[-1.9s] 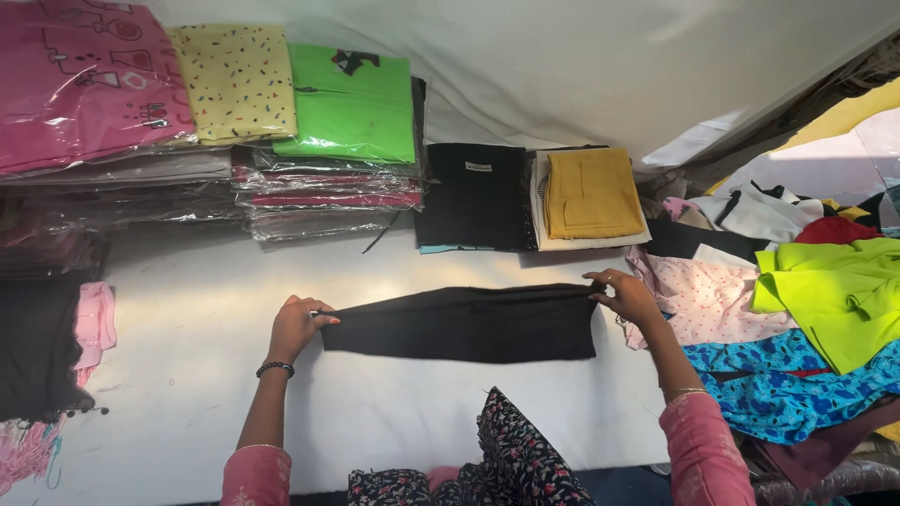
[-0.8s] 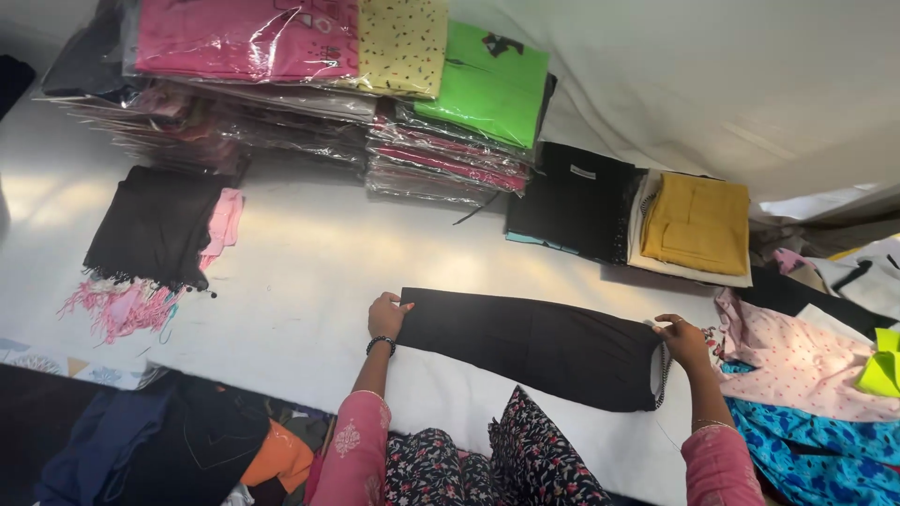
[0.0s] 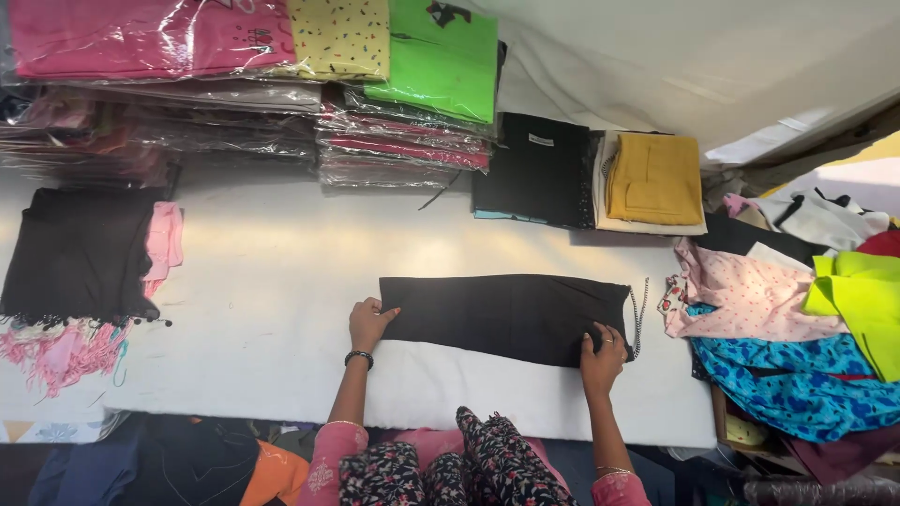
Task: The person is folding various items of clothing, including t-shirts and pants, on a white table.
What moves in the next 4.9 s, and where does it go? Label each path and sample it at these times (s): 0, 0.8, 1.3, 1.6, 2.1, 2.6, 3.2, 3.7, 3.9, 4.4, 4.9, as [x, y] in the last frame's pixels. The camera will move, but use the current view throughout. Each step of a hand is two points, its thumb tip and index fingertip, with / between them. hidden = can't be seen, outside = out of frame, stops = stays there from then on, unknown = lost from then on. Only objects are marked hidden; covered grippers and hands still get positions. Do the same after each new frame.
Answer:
black drawstring pants: [506, 316] [535, 314] [534, 308] [543, 310] [546, 308] [524, 306] [509, 308] [506, 309] [531, 314] [673, 193] [680, 170]
neon yellow-green long-sleeved top: [863, 302] [863, 302] [863, 302] [863, 302] [863, 302] [863, 302] [863, 302] [863, 302] [863, 302] [863, 302] outside
left hand: [401, 311]/[380, 314] [436, 306]/[431, 296] [432, 304]/[439, 296] [459, 313]/[456, 294] [479, 323]/[477, 295] [485, 296]/[497, 293] [474, 304]/[465, 281] [487, 290]/[508, 284] [514, 261]/[543, 260] [662, 177]/[620, 147] [625, 203]/[592, 175]
right hand: [588, 335]/[599, 323] [476, 362]/[485, 324] [442, 327]/[447, 295] [527, 318]/[535, 303] [576, 332]/[604, 328] [545, 338]/[556, 322] [535, 306]/[546, 299] [504, 362]/[500, 329] [569, 342]/[590, 316] [717, 189]/[708, 187] [871, 301]/outside

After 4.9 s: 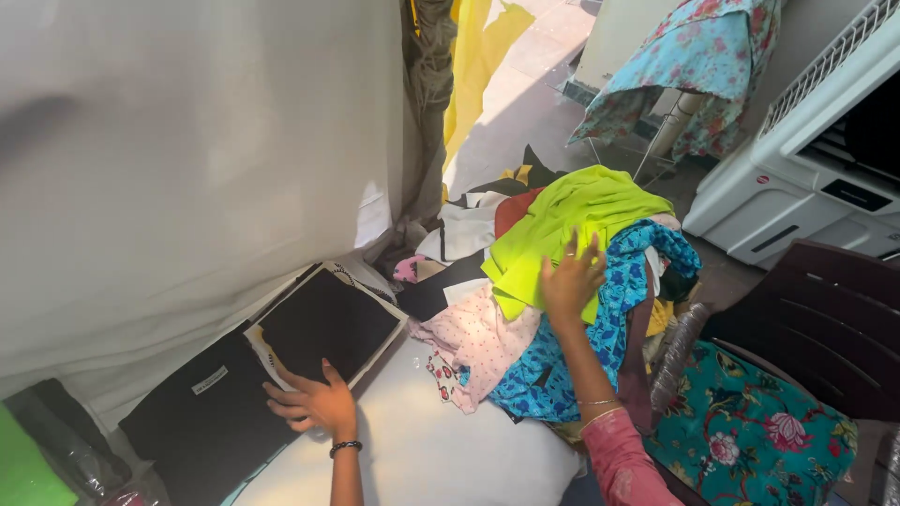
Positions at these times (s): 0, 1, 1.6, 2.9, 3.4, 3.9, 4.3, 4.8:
neon yellow-green long-sleeved top: [570, 229] outside outside outside outside outside outside outside
left hand: [333, 363]/[283, 371] outside outside outside outside outside outside outside
right hand: [539, 264]/[562, 237] outside [216, 496]/[222, 490] outside/[444, 489] [246, 500]/[247, 452] [243, 378]/[238, 376] [270, 420]/[261, 386] outside

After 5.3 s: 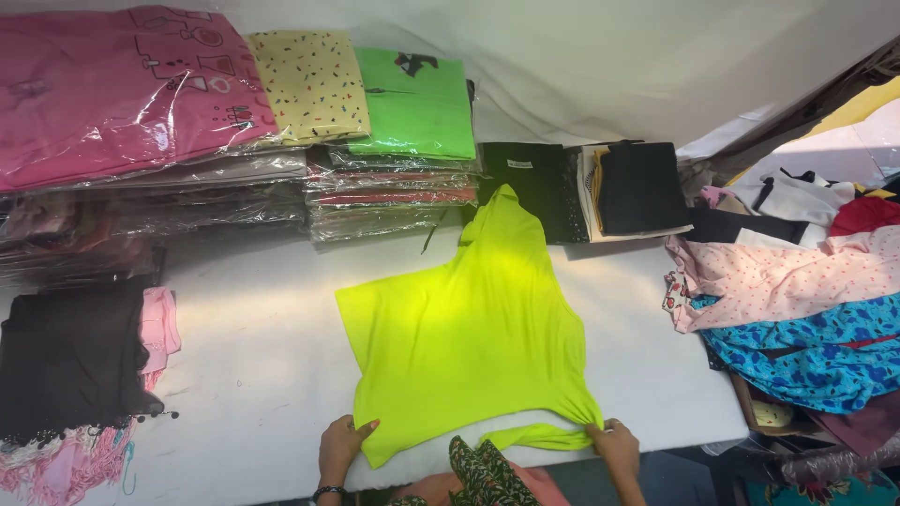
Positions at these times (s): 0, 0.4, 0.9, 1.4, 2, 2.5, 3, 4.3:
neon yellow-green long-sleeved top: [471, 342] [464, 348] [448, 308] [467, 307] [469, 308] [470, 339] [468, 340] [479, 334]
left hand: [378, 420]/[362, 429] [357, 310]/[348, 323] [332, 263]/[333, 261] [388, 354]/[356, 357] [362, 368]/[356, 377] [359, 412]/[349, 421] [400, 356]/[389, 347] [453, 274]/[436, 265]
right hand: [580, 423]/[591, 430] [536, 276]/[550, 270] [548, 221]/[556, 217] [551, 353]/[601, 328] [587, 399]/[590, 401] [588, 442]/[596, 437] [579, 384]/[595, 382] [552, 262]/[560, 267]

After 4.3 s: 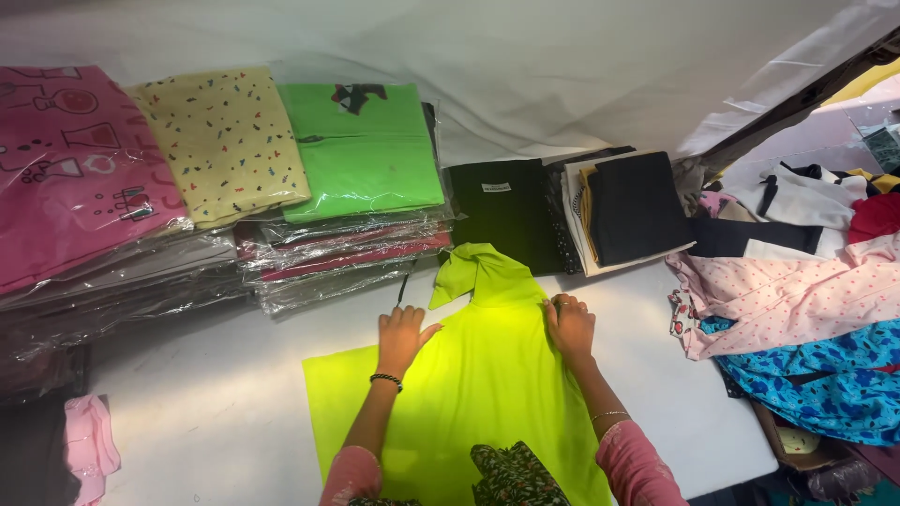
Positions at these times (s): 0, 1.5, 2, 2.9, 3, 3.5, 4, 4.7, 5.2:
neon yellow-green long-sleeved top: [471, 394] [451, 404] [460, 403] [462, 404] [463, 400] [462, 399] [450, 393] stops
left hand: [435, 326]/[415, 318] [342, 488]/outside outside outside/[362, 501] outside [348, 487]/[349, 487] [346, 474]/[346, 474] [345, 495]/[322, 476] [356, 493]/[340, 469]
right hand: [545, 302]/[555, 305] [542, 439]/[544, 418] [577, 499]/[599, 493] outside outside [608, 351]/[582, 354] [573, 401]/[585, 400] [581, 420]/[585, 387] [567, 406]/[573, 380]

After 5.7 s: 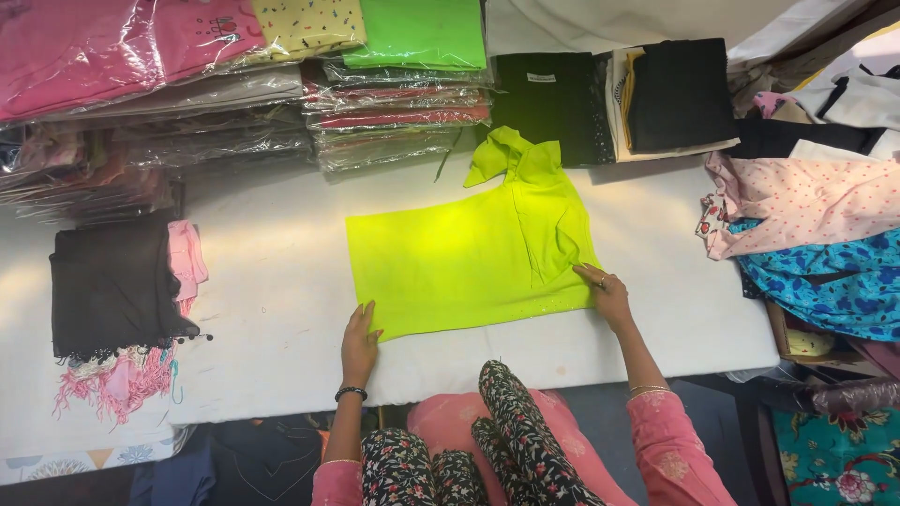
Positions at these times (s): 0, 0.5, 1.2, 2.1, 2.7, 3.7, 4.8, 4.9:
neon yellow-green long-sleeved top: [474, 260] [468, 265] [477, 252] [511, 257] [480, 262] [466, 260] [447, 254] [449, 255]
left hand: [375, 332]/[371, 302] [455, 354]/[443, 320] [545, 186]/[541, 164] [553, 128]/[553, 116] [411, 297]/[421, 285] [428, 232]/[433, 228] [519, 221]/[523, 228] [519, 217]/[536, 230]
right hand: [596, 289]/[578, 267] [491, 342]/[492, 308] [565, 330]/[568, 300] [557, 319]/[546, 290] [558, 315]/[545, 284] [512, 153]/[515, 133] [556, 193]/[535, 198] [560, 198]/[539, 204]

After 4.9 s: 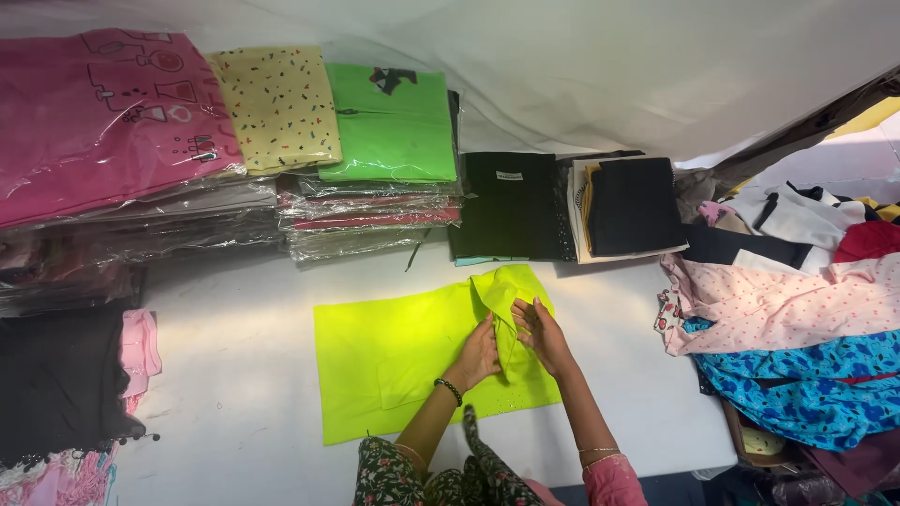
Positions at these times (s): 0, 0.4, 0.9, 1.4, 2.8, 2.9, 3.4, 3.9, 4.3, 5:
neon yellow-green long-sleeved top: [426, 354] [434, 366] [461, 369] [450, 379] [452, 380] [444, 371] [441, 381] [435, 373] [442, 377] [449, 377]
left hand: [497, 318]/[513, 328] [521, 344]/[544, 345] [358, 341]/[346, 308] [337, 388]/[344, 373] [393, 375]/[382, 352] [422, 383]/[416, 364] [489, 424]/[512, 421] [428, 393]/[436, 376] [402, 394]/[382, 372] [354, 391]/[346, 385]
right hand: [536, 300]/[516, 303] [543, 383]/[552, 376] [573, 298]/[578, 286] [653, 479]/[657, 463] [567, 474]/[575, 476] [549, 470]/[568, 461] [517, 450]/[534, 436] [560, 384]/[546, 352] [561, 359]/[544, 333] [548, 327]/[541, 312]

